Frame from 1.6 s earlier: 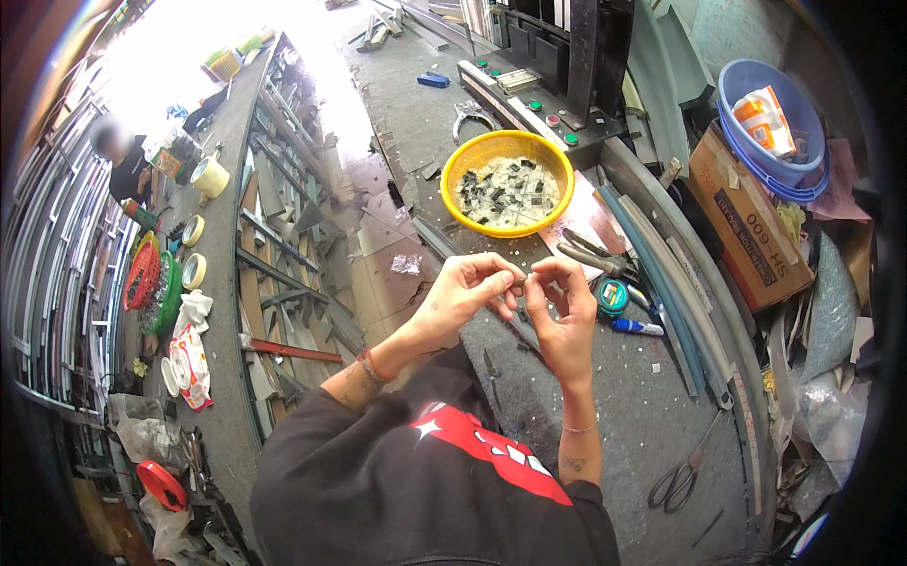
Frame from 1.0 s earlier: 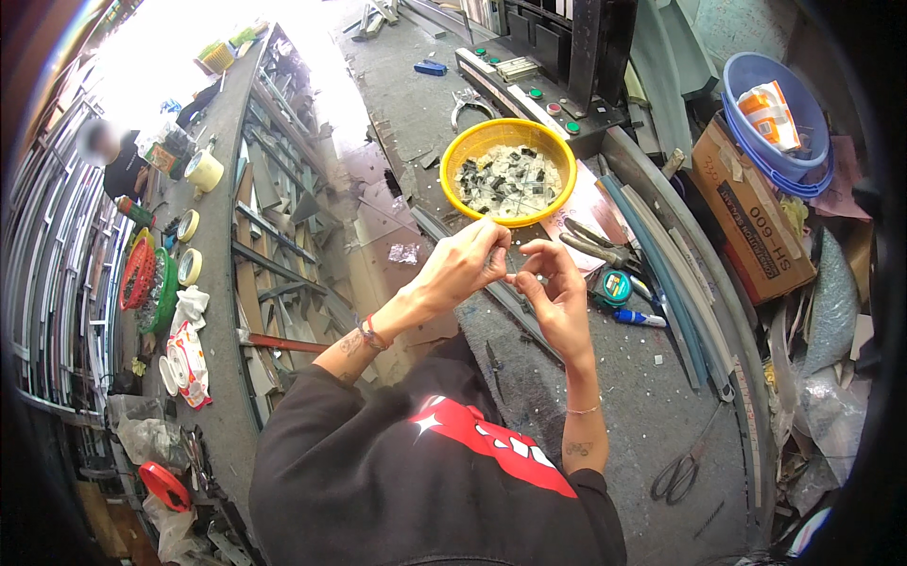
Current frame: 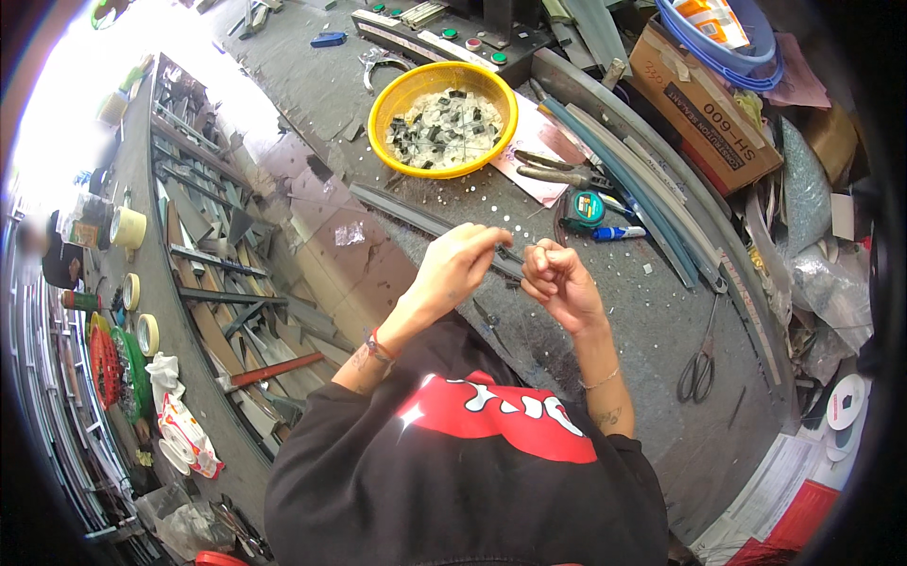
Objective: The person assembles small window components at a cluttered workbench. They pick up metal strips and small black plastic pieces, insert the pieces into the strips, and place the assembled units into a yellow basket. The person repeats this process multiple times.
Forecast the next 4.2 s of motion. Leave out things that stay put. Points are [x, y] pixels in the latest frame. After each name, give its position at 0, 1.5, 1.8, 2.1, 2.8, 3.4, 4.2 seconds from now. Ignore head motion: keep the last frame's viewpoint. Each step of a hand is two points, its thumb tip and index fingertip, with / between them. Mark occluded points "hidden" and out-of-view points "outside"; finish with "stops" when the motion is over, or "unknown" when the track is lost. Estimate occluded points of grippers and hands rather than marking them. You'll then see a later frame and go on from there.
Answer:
long gray metal strip: [446, 233] [446, 233] [457, 224] [459, 230] [479, 225] [470, 231] [466, 226]
left hand: [492, 247]/[505, 240] [456, 400]/[467, 407] [481, 299]/[507, 279] [474, 295]/[498, 289] [505, 283]/[508, 279] [525, 296]/[510, 288] [527, 295]/[517, 287]
right hand: [549, 249]/[545, 267] [501, 292]/[489, 299] [502, 305]/[498, 316] [501, 304]/[497, 313] [512, 295]/[502, 303] [510, 301]/[503, 311] [513, 301]/[506, 312]

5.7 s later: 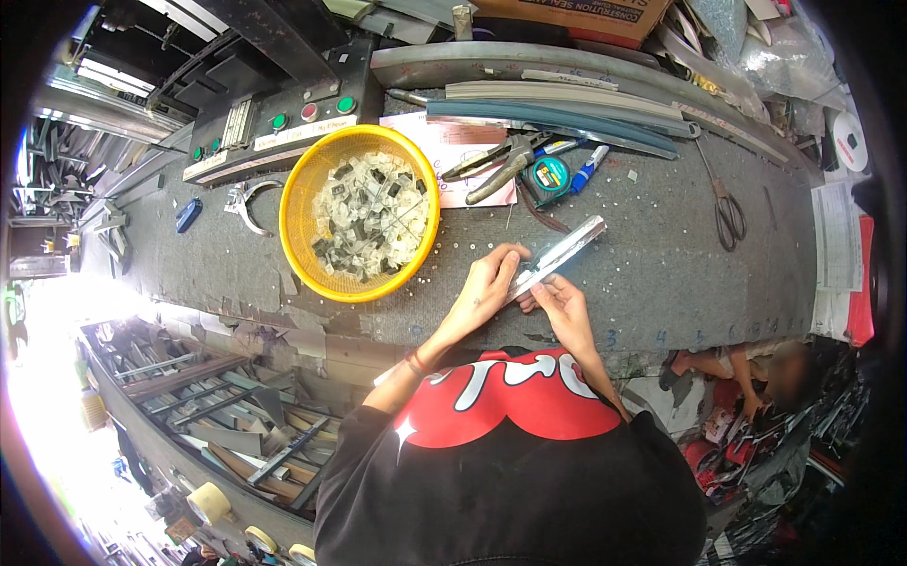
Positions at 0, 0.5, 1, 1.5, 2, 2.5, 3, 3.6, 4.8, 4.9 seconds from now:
long gray metal strip: [496, 299] [505, 292] [501, 291] [507, 295] [535, 257] [538, 259] [532, 246] [530, 240] [544, 236] [543, 236]
left hand: [518, 257]/[522, 260] [543, 269]/[533, 274] [545, 269]/[531, 280] [488, 314]/[486, 297] [554, 279]/[536, 244] [503, 305]/[491, 287] [473, 297]/[458, 275] [539, 251]/[530, 236] [575, 233]/[561, 225] [575, 233]/[561, 226]
right hand: [533, 286]/[526, 285] [530, 283]/[525, 278] [528, 283]/[526, 288] [544, 304]/[553, 293] [812, 361]/[803, 351] [488, 231]/[485, 218] [477, 216]/[480, 206] [603, 220]/[610, 225] [632, 225]/[636, 223] [630, 225]/[636, 220]

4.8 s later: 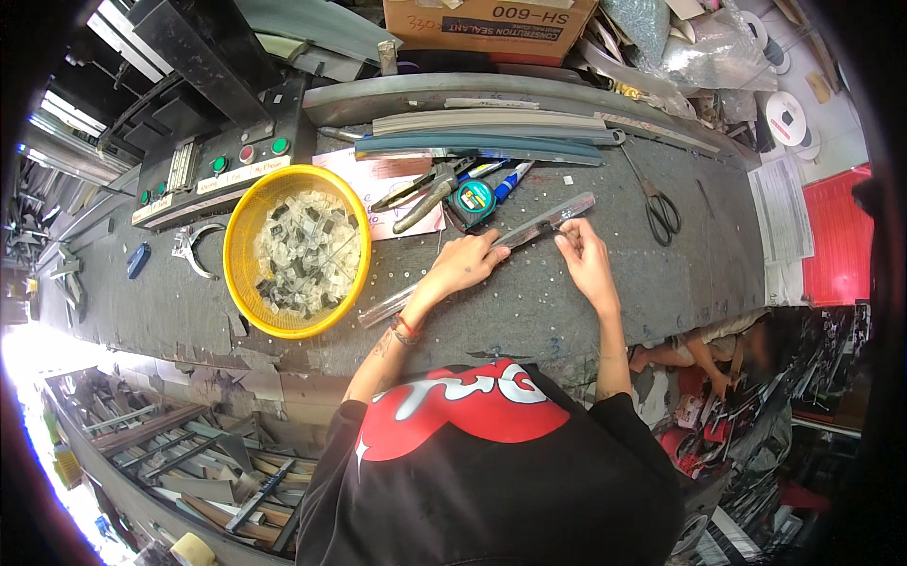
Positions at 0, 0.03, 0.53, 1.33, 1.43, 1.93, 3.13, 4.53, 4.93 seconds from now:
long gray metal strip: [480, 258] [480, 258] [489, 279] [525, 238] stops
thin metal needle rod: hidden hidden hidden [323, 256] [325, 261] hidden [480, 301] hidden hidden
left hand: [507, 250]/[493, 244] [507, 250]/[493, 245] [485, 295]/[483, 265] [438, 295]/[415, 264] [435, 298]/[409, 271] [423, 294]/[404, 263] [421, 292]/[413, 278] [448, 293]/[437, 274] [450, 298]/[442, 281]
right hand: [562, 235]/[567, 233] [560, 235]/[566, 230] [606, 225]/[613, 226] [337, 270]/[352, 263] [346, 259]/[360, 258] [337, 271]/[346, 260] [495, 336]/[496, 336] [691, 238]/[694, 240] [694, 237]/[696, 237]

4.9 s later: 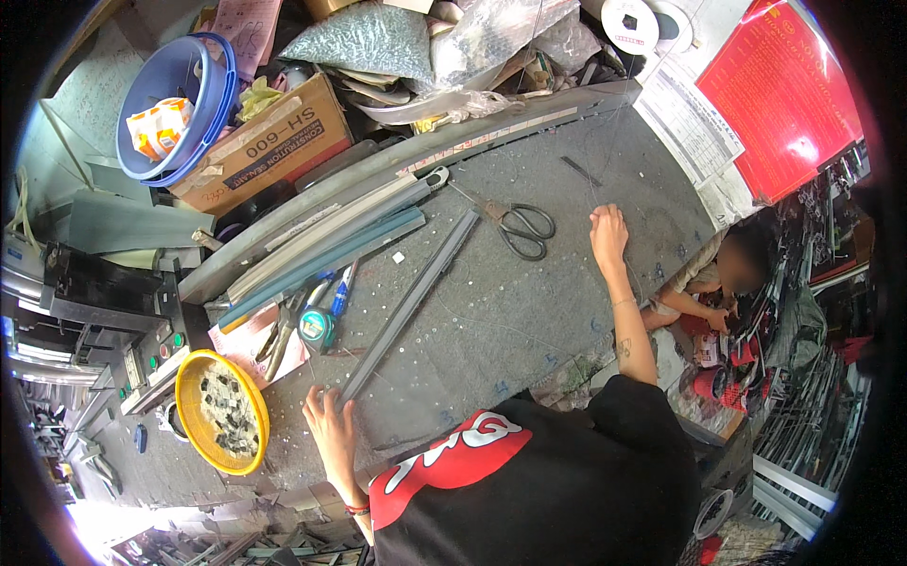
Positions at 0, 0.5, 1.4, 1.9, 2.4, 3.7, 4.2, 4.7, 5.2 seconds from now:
thin flexible wire: [625, 233] [627, 227] [499, 333] [372, 419] hidden [391, 377] [403, 378] stops
left hand: [348, 405]/[335, 393] [339, 394]/[330, 385] [440, 430]/[449, 386] [338, 426]/[354, 427] [282, 425]/[303, 420] [216, 434]/[214, 421] [216, 430]/[217, 423] [232, 433]/[229, 429] [224, 435]/[223, 430]
right hand: [593, 215]/[596, 213] [633, 199]/[636, 202] [412, 430]/[401, 428] [414, 414]/[393, 421] [581, 191]/[584, 171] [396, 373]/[393, 373] [409, 366]/[407, 369] [406, 372]/[405, 373] [407, 374]/[407, 375]

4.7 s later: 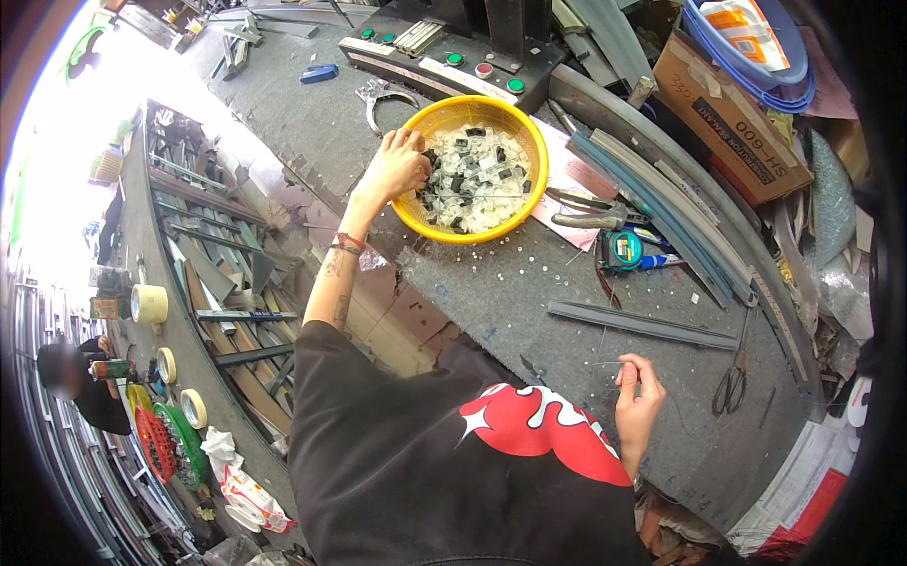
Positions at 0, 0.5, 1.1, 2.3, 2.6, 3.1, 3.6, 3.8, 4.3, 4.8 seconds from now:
left hand: [419, 179]/[421, 174] [413, 171]/[418, 168] [416, 179]/[418, 169] [406, 154]/[412, 141] [413, 184]/[421, 177] [429, 159]/[430, 155] [432, 146]/[433, 151] [446, 159]/[448, 163] [413, 151]/[411, 131] [334, 136]/[335, 121]

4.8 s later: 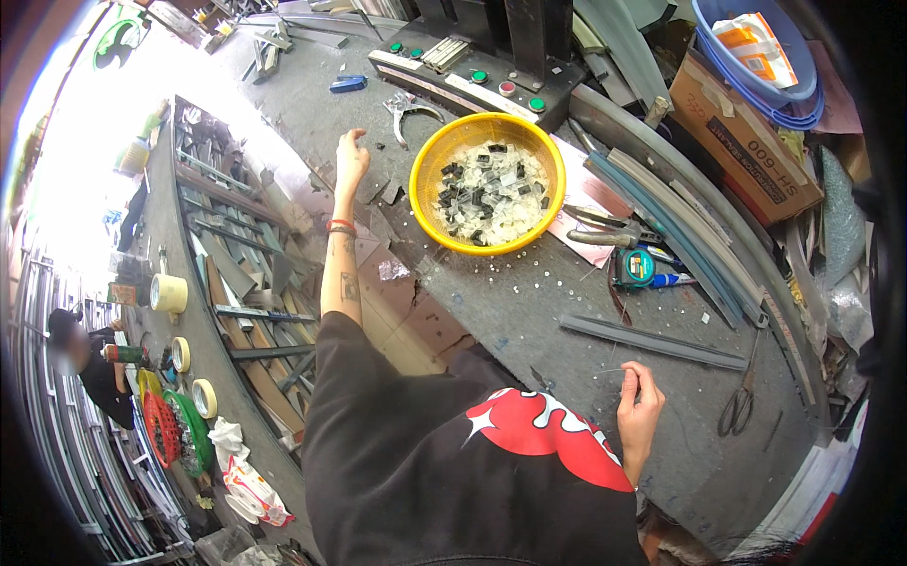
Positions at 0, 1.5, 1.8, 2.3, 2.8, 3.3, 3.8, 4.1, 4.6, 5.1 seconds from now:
small black plastic piece: hidden [477, 171] [551, 260] [439, 196] [559, 303] [566, 310] [560, 308] [559, 310] [565, 331] hidden
thin flexible wire: [611, 369] [610, 338] [593, 316] [592, 320] [583, 321] [577, 325] [571, 327] [576, 333] [572, 331] [593, 348]
left hand: [361, 146]/[362, 131] [479, 181]/[477, 168] [543, 258]/[551, 244] [450, 206]/[440, 196] [544, 299]/[564, 292] [555, 310]/[573, 299] [545, 307]/[566, 298] [544, 309]/[565, 300] [557, 331]/[560, 313] [590, 339]/[592, 335]
right hand: [629, 374]/[626, 370] [615, 351]/[621, 346] [600, 334]/[613, 329] [594, 337]/[609, 331] [581, 336]/[597, 330] [580, 343]/[595, 337] [572, 344]/[586, 338] [576, 351]/[590, 345] [572, 343]/[581, 336] [591, 360]/[587, 355]

